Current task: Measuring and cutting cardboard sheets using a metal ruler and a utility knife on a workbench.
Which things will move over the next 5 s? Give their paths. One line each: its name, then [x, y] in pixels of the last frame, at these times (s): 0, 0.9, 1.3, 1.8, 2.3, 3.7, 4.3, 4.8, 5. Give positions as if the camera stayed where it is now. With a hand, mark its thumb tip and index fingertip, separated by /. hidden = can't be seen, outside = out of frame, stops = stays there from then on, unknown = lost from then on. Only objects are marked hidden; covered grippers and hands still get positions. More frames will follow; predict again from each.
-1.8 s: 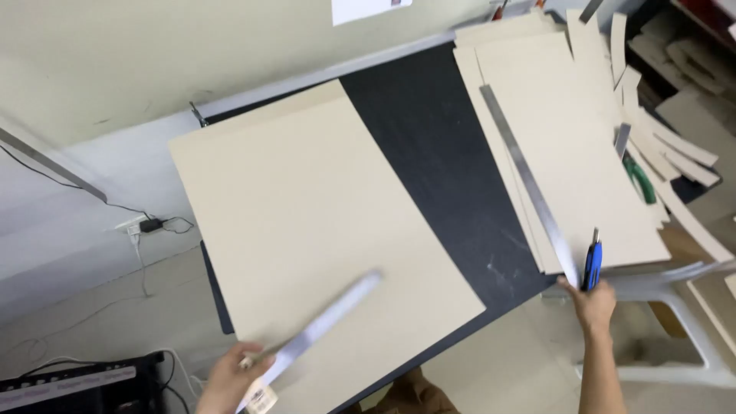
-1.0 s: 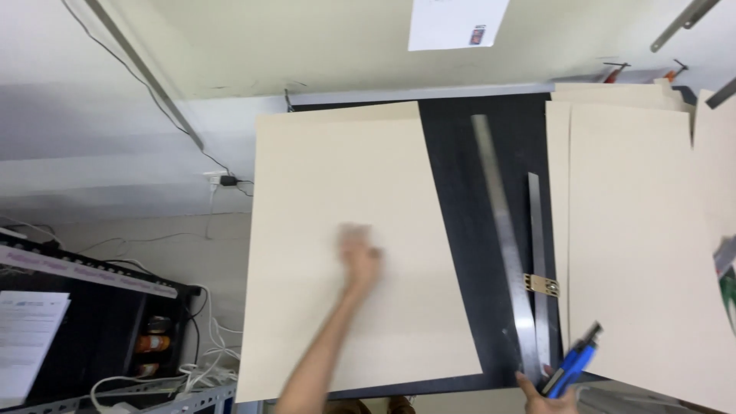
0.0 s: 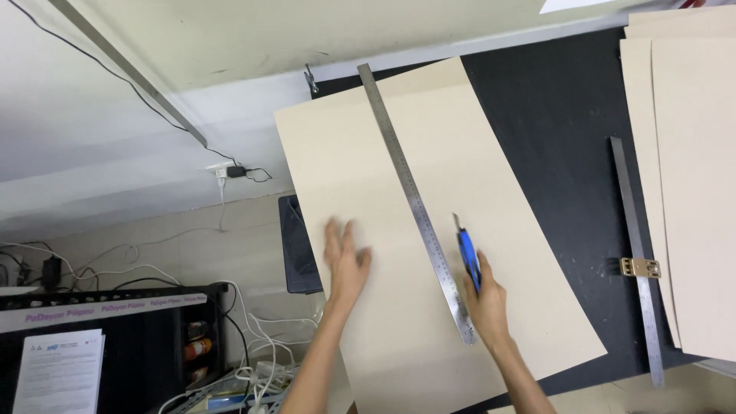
blue utility knife: [468, 255] [443, 208] stops
left hand: [367, 250]/[350, 223] [420, 200]/[399, 144] [421, 203]/[397, 141] [419, 203]/[397, 140] [417, 204]/[409, 144] stops
right hand: [467, 278]/[479, 252] [452, 231]/[444, 204] [454, 235]/[445, 206] [450, 239]/[442, 208] stops

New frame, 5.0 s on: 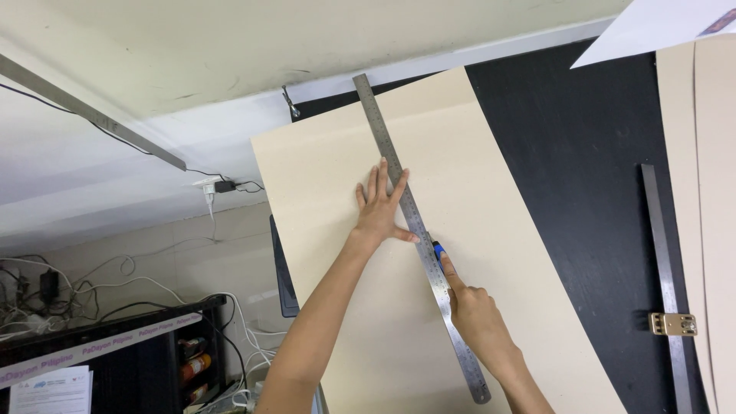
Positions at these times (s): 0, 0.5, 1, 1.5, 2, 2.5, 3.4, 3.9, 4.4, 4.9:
blue utility knife: [442, 258] [441, 257] [451, 218] [383, 111] [407, 196] [396, 109] [458, 293] [380, 107] [423, 214] [541, 348]
left hand: [416, 244]/[405, 170] [415, 244]/[405, 170] [414, 241]/[394, 168] [412, 240]/[391, 171] [410, 238]/[390, 168] [412, 238]/[391, 171] [416, 247]/[392, 170] [412, 241]/[391, 172] stops
right hand: [455, 294]/[444, 255] [455, 294]/[444, 254] [457, 238]/[441, 214] [393, 126]/[385, 105] [415, 213]/[397, 185] [405, 127]/[397, 102] [479, 310]/[457, 284] [388, 122]/[381, 100] [433, 244]/[417, 210] [542, 358]/[530, 319]

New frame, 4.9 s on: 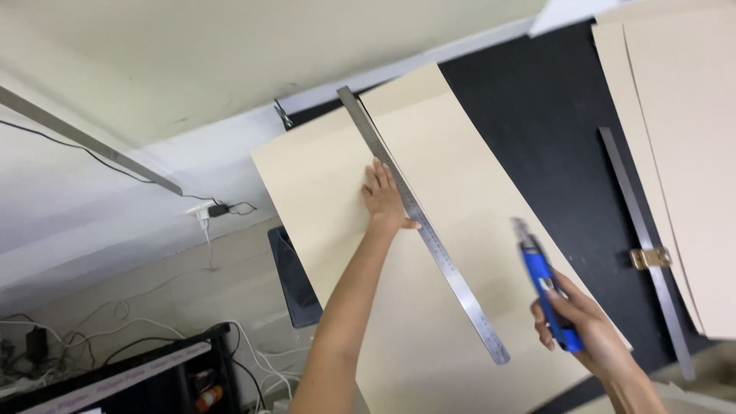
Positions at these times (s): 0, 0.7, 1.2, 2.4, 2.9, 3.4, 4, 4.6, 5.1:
plain long steel ruler: [423, 225] [472, 337] [473, 334] [465, 316] [465, 314] [472, 302] stops
blue utility knife: [547, 287] [543, 392] [540, 398] [542, 395] [542, 392] [474, 271] [453, 258] outside [451, 251]
left hand: [419, 231]/[384, 166] [482, 365]/[450, 295] [497, 375]/[453, 299] [496, 356]/[456, 280] [496, 357]/[455, 280] [491, 361]/[456, 285] [488, 358]/[456, 283] stops
right hand: [550, 294]/[533, 266] outside/[543, 388] outside/[547, 392] outside/[536, 385] outside/[537, 384] [488, 293]/[472, 263] [466, 279]/[451, 251] outside [460, 271]/[445, 244]

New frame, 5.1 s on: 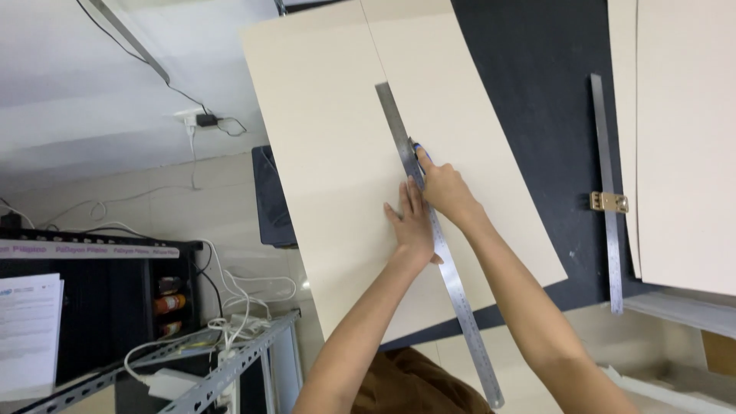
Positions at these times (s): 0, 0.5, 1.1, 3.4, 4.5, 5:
steel ruler with brass stop: [607, 191] [607, 191] [607, 191] [607, 191] [621, 216] [613, 223]
blue utility knife: [421, 158] [497, 349] [420, 151] outside [649, 267] [696, 279]
large beige cardboard sheet: [399, 169] [399, 169] [399, 169] [385, 171] [453, 184] [456, 187]
left hand: [434, 265]/[421, 192] [438, 265]/[419, 194] [438, 268]/[420, 193] [376, 229]/[357, 218] [436, 259]/[404, 253] [430, 255]/[402, 246]
right hand: [426, 178]/[417, 151] [514, 379]/[491, 341] [420, 172]/[413, 145] outside [632, 293]/[641, 277] unknown

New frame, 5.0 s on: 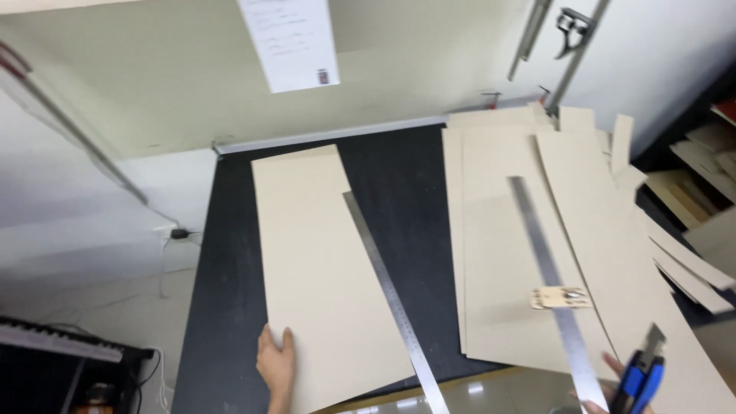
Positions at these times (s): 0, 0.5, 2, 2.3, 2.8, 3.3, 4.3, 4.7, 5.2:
steel ruler with brass stop: [450, 305] [457, 314] [321, 393] [341, 383] [385, 384] [324, 361] [184, 353] [172, 341] [169, 335]
blue utility knife: [500, 349] [554, 363] [455, 332] stops
left hand: [286, 331]/[267, 324] [308, 342]/[282, 332] [361, 374]/[375, 359] [372, 369]/[389, 358] [396, 352]/[411, 349] [354, 350]/[373, 327] [149, 337]/[206, 319] [114, 319]/[185, 316] [169, 328]/[174, 333]

